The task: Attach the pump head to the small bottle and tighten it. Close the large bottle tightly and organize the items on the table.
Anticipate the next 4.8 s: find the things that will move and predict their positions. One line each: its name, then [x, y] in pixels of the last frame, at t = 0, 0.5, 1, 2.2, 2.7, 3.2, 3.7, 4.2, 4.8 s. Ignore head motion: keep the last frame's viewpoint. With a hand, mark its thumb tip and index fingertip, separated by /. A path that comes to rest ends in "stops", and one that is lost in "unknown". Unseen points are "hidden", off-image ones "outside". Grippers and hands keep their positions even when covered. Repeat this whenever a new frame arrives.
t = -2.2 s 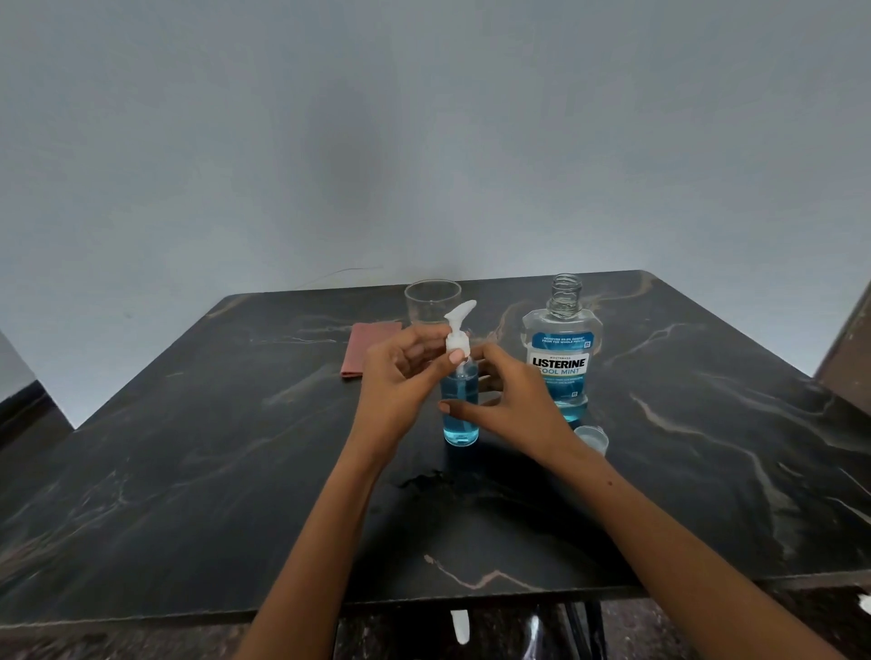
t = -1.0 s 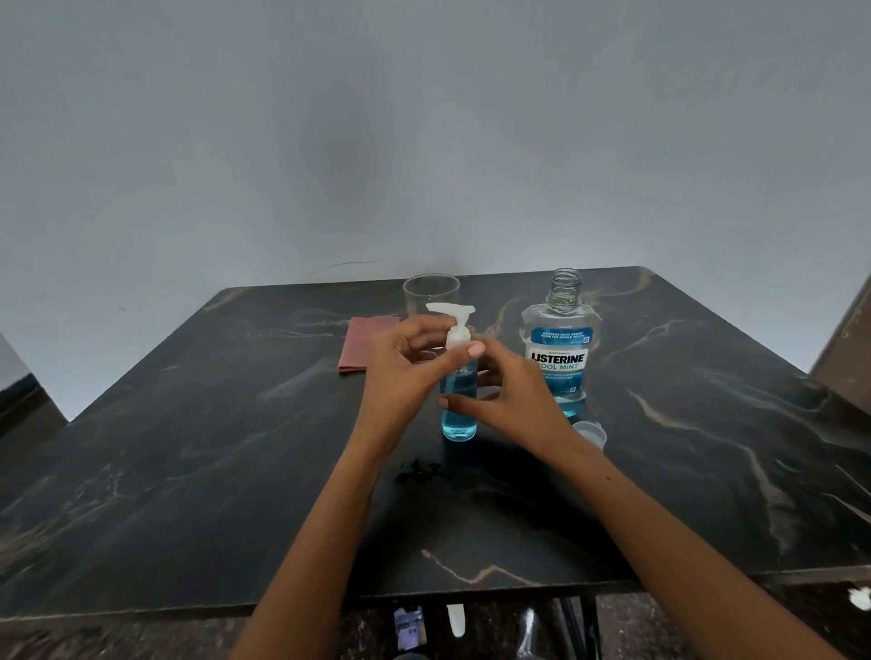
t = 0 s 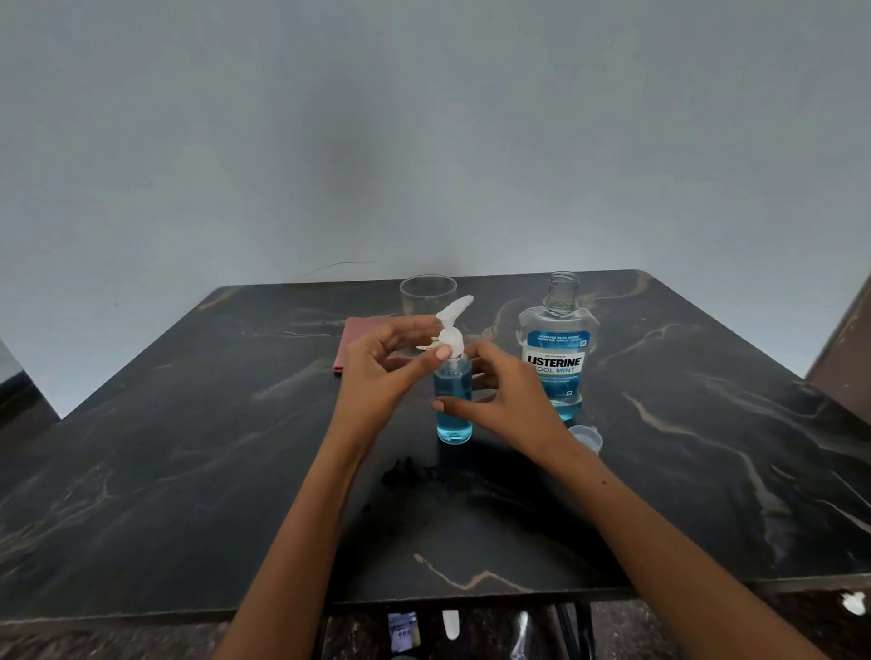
small clear bottle of blue liquid: [453, 399] [454, 401] [455, 401] [455, 400] [453, 400] [453, 402] [447, 401] [427, 397] [428, 388]
white pump head: [450, 328] [452, 327] [456, 328] [454, 330] [449, 332] [452, 335] [443, 331] [423, 328] [422, 328]
left hand: [446, 350]/[438, 319] [456, 347]/[454, 327] [461, 347]/[458, 329] [448, 354]/[450, 326] [448, 351]/[455, 332] [447, 353]/[455, 330] [448, 353]/[450, 336] [427, 355]/[431, 329] [466, 408]/[466, 389]
right hand: [431, 399]/[450, 358] [433, 400]/[450, 358] [433, 400]/[451, 357] [434, 400]/[448, 360] [433, 402]/[445, 358] [432, 402]/[445, 358] [425, 402]/[438, 361] [405, 400]/[422, 353] [558, 437]/[560, 406]

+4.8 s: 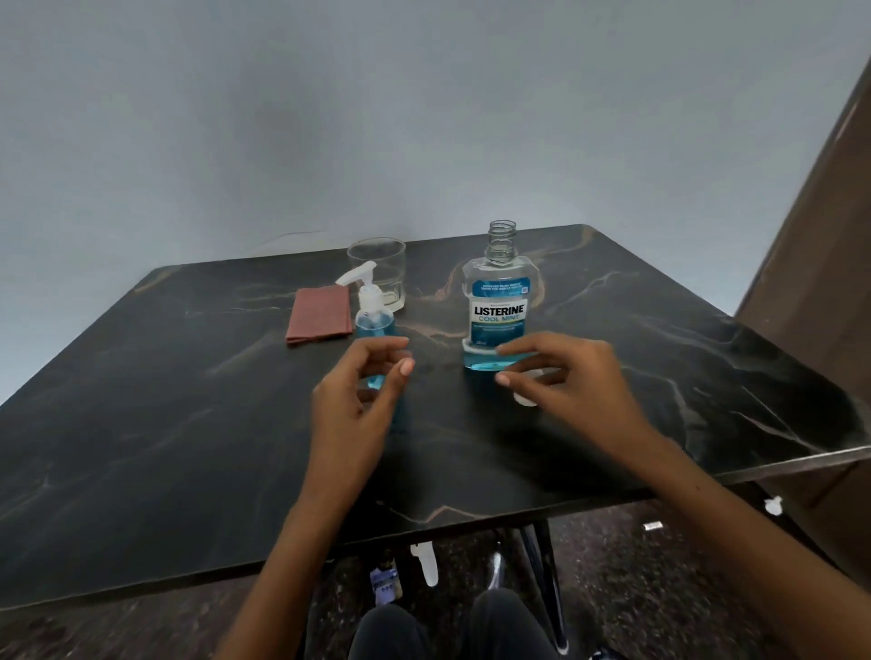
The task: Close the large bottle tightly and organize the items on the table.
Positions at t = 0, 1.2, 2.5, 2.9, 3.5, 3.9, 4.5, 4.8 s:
translucent bottle cap: [525, 395] [553, 242] [498, 224] [497, 230] stops
left hand: [413, 359]/[412, 341] [506, 291]/[482, 253] [490, 278]/[479, 255] [489, 277]/[478, 252] [490, 277]/[476, 252] [492, 275]/[478, 253] [489, 280]/[470, 243] [457, 302]/[440, 290]
right hand: [504, 379]/[505, 351] [538, 257]/[555, 219] [493, 239]/[480, 211] [500, 242]/[500, 214] [504, 246]/[496, 211] [501, 244]/[495, 212] [512, 295]/[535, 236] [514, 325]/[543, 270]

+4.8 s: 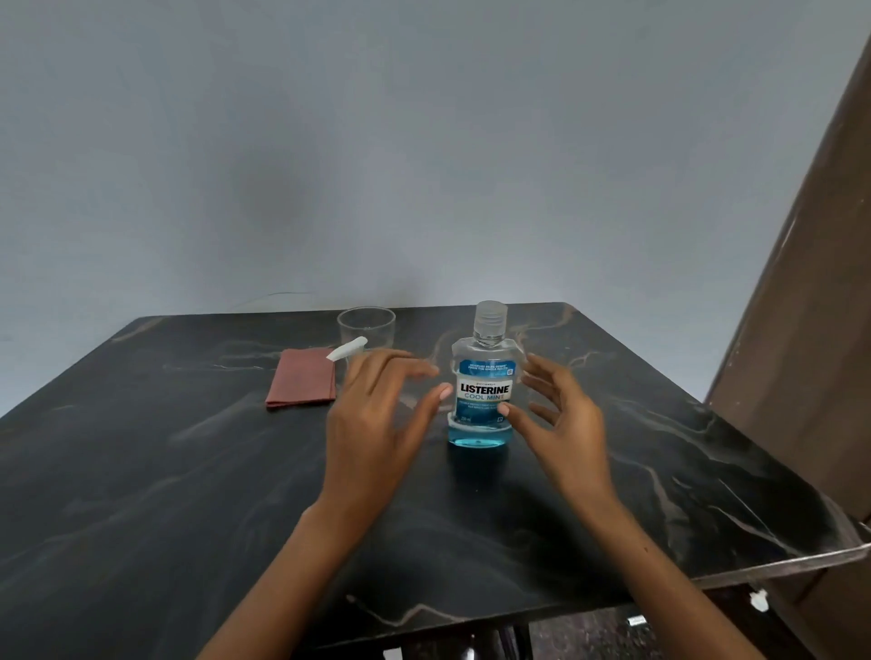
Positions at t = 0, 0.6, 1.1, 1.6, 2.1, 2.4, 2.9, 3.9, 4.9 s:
small clear bottle of blue liquid: [359, 424] [354, 425] [304, 427] [302, 426] [303, 430] [303, 430] [326, 466] [457, 457] [455, 455]
white pump head: [348, 350] [351, 359] [298, 360] [295, 361] [295, 362] [295, 362] [317, 394] [462, 386] [459, 385]
large Listerine bottle: [483, 385] [459, 384] stops
clear drinking glass: [367, 329] [367, 329] [367, 329] [366, 343] [387, 415] [393, 426] [387, 427] [392, 426] [386, 442]
left hand: [447, 385]/[430, 370] [384, 410]/[355, 383] [330, 415]/[300, 375] [323, 417]/[299, 383] [321, 418]/[298, 387] [320, 418]/[298, 388] [341, 470]/[326, 428] [415, 462]/[371, 383] [404, 478]/[369, 398]
right hand: [500, 406]/[529, 353] [407, 450]/[407, 428] [357, 372]/[404, 340] [342, 355]/[389, 332] [359, 446]/[407, 388] [357, 468]/[411, 388] [394, 494]/[415, 424] [441, 437]/[472, 361] [450, 450]/[450, 359]

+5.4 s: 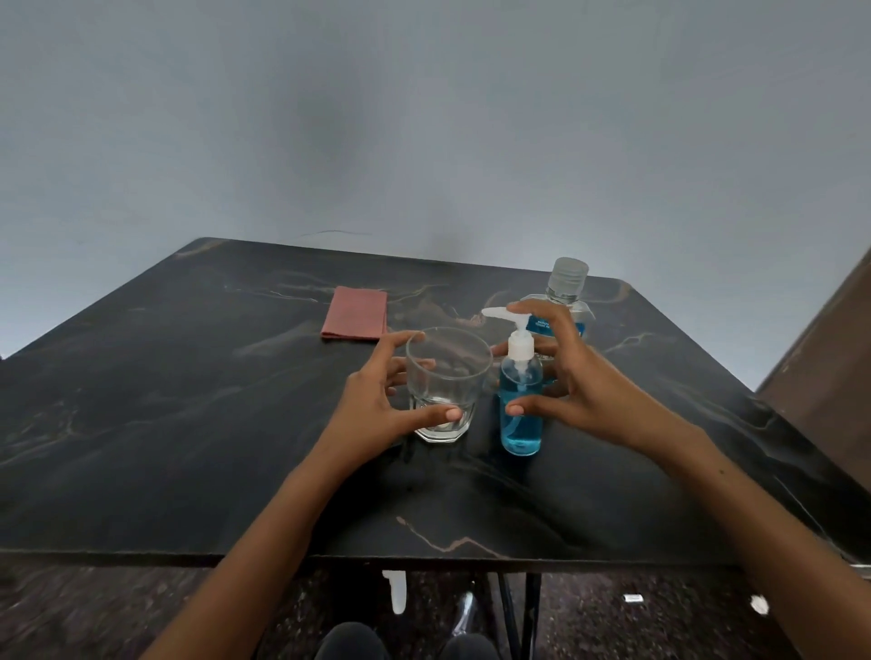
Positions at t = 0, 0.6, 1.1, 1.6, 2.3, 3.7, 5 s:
small clear bottle of blue liquid: [521, 407] [554, 408] [551, 412] [548, 415] [545, 419] [520, 410] [480, 303]
white pump head: [519, 333] [502, 342] [501, 345] [497, 347] [500, 350] [539, 337] [491, 252]
clear drinking glass: [446, 385] [446, 385] [446, 385] [446, 385] [446, 384] [447, 383] [434, 296]
left hand: [461, 419]/[431, 338] [461, 413]/[426, 318] [462, 414]/[423, 318] [462, 415]/[427, 318] [463, 416]/[427, 320] [460, 414]/[429, 323] [449, 316]/[424, 263]
right hand: [505, 399]/[508, 306] [520, 405]/[479, 316] [511, 407]/[484, 330] [504, 411]/[473, 322] [502, 408]/[478, 333] [499, 397]/[537, 325] [469, 294]/[490, 263]

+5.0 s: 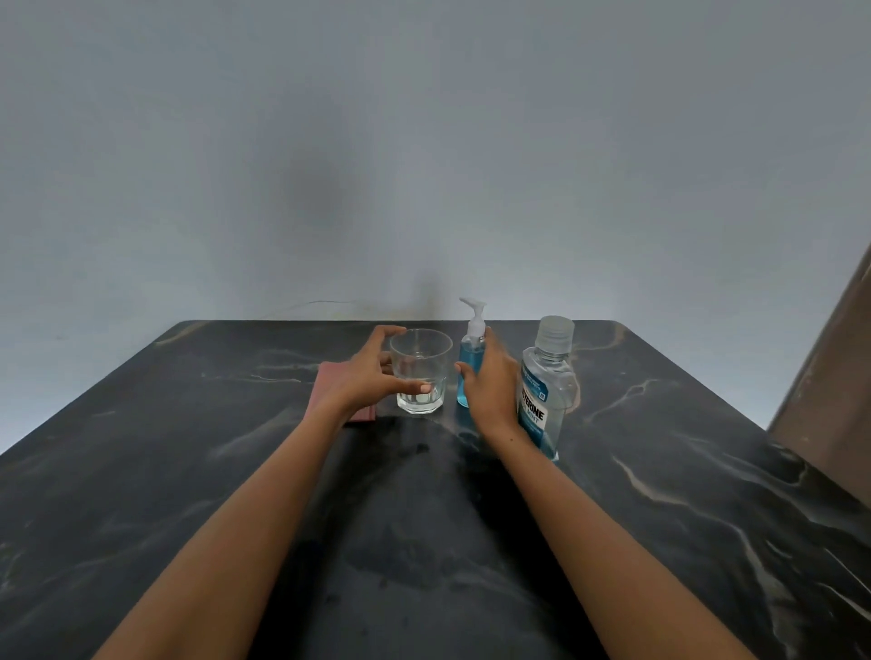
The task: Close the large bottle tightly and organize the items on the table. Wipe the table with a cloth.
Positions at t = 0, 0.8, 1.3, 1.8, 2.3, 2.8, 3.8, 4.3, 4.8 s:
large Listerine bottle: [546, 400] [546, 400] [546, 400] [549, 404] [549, 393] [537, 365] [532, 347] stops
translucent bottle cap: [554, 335] [554, 335] [554, 335] [556, 329] [560, 324] [546, 305] [540, 291] stops
left hand: [437, 392]/[407, 335] [419, 386]/[373, 326] [403, 405]/[375, 374] [405, 425]/[394, 402] [404, 425]/[396, 406] [399, 423]/[390, 405] [372, 407]/[360, 393] [297, 399]/[290, 387] [311, 399]/[305, 388]
right hand: [457, 362]/[476, 328] [459, 368]/[487, 320] [462, 476]/[461, 433] [522, 456]/[567, 431] [529, 445]/[572, 409] [505, 403]/[562, 362] [497, 427]/[543, 369] [326, 420]/[338, 381] [321, 411]/[319, 412]

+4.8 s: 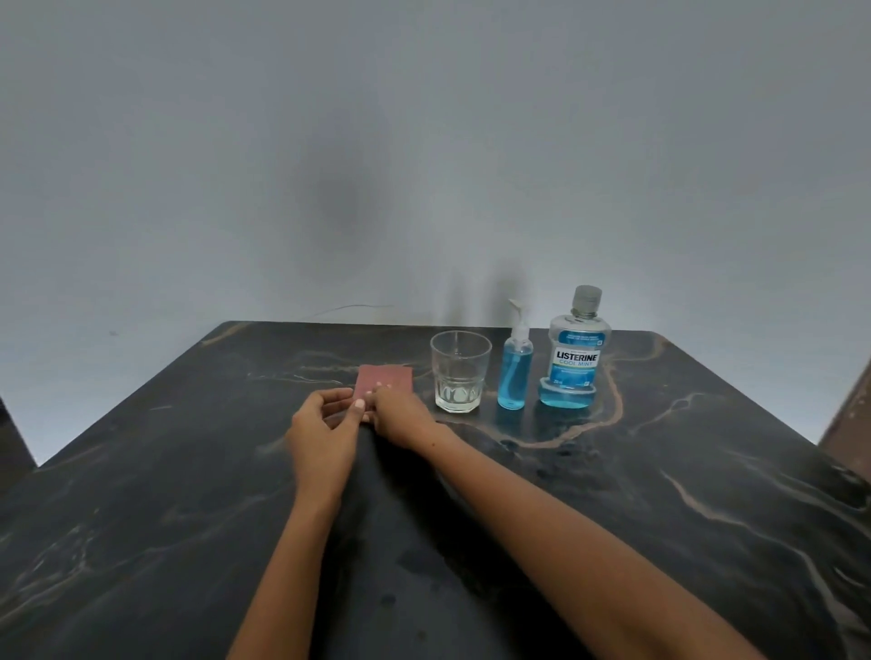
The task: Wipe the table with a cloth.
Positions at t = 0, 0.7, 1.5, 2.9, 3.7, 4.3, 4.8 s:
folded pink cloth: [382, 384] [527, 405] [583, 451] [500, 532] [524, 643] [588, 471] [347, 575]
left hand: [359, 400]/[353, 389] [391, 433]/[387, 415] [379, 525]/[387, 512] [348, 504]/[360, 485] [361, 513]/[373, 503] [350, 500]/[366, 491] [297, 478]/[316, 471]
right hand: [364, 413]/[361, 413] [553, 381]/[533, 374] [564, 470]/[567, 442] [542, 570]/[504, 528] outside/[519, 634] [615, 501]/[593, 468] [395, 576]/[355, 570]

